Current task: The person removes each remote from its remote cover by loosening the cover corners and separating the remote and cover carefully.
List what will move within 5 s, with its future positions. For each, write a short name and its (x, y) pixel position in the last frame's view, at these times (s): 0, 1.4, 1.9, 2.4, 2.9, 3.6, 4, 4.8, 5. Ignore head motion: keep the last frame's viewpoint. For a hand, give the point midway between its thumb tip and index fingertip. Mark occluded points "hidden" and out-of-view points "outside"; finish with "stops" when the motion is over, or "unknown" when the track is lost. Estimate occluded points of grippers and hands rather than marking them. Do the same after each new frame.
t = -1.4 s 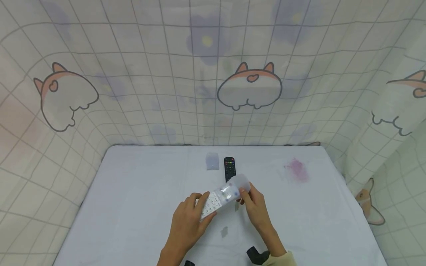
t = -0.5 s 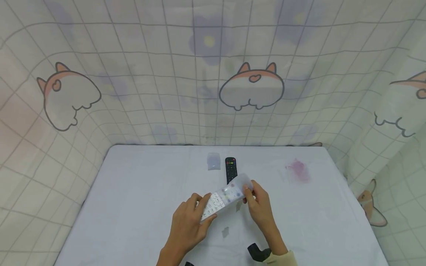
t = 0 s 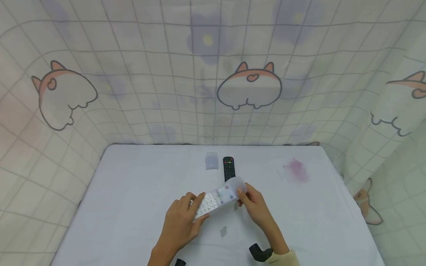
white remote control: (209, 202) (209, 198) stops
left hand: (207, 202) (205, 196) stops

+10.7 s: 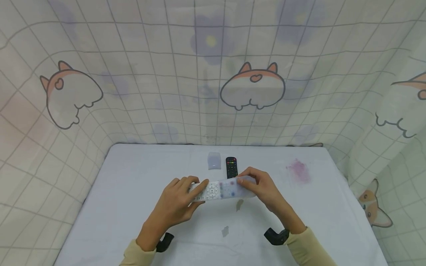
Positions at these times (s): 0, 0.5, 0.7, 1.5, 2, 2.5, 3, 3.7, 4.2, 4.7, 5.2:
white remote control: (210, 191) (208, 192) (210, 193) (211, 194) (211, 196) (210, 196) (210, 196) (210, 198) stops
translucent remote cover: (238, 188) (238, 189) (240, 190) (241, 190) (243, 190) (243, 190) (243, 191) stops
right hand: (236, 179) (236, 180) (236, 180) (237, 183) (239, 184) (239, 184) (240, 184) stops

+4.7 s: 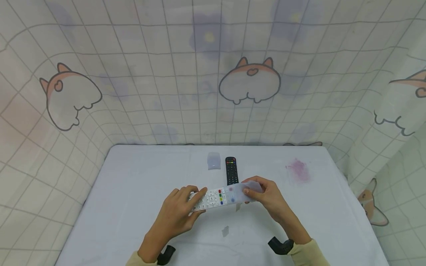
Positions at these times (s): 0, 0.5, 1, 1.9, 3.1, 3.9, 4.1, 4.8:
white remote control: (209, 199) (209, 200) (209, 199) (209, 201) (209, 201) (208, 202) (208, 202) (192, 196)
translucent remote cover: (244, 192) (245, 193) (245, 192) (247, 193) (248, 193) (248, 194) (248, 194) (261, 189)
left hand: (206, 197) (207, 197) (206, 197) (206, 199) (207, 199) (206, 200) (205, 200) (188, 196)
right hand: (241, 186) (241, 186) (241, 186) (244, 186) (244, 187) (245, 188) (245, 187) (257, 183)

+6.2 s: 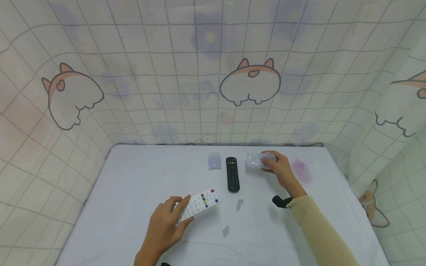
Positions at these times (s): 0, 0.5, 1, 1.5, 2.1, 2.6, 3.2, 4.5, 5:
white remote control: (195, 205) (196, 207) (196, 207) (197, 205) (193, 194) (193, 184) (205, 178) (211, 183) (212, 189)
left hand: (192, 205) (192, 207) (192, 206) (194, 205) (191, 195) (192, 185) (203, 180) (210, 185) (203, 187)
right hand: (259, 156) (259, 155) (262, 155) (265, 156) (270, 157) (272, 161) (245, 170) (218, 181) (218, 181)

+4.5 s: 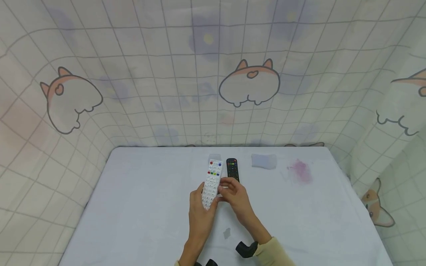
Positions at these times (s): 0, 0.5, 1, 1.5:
white remote control: (212, 185) (212, 191) (212, 193) (212, 195)

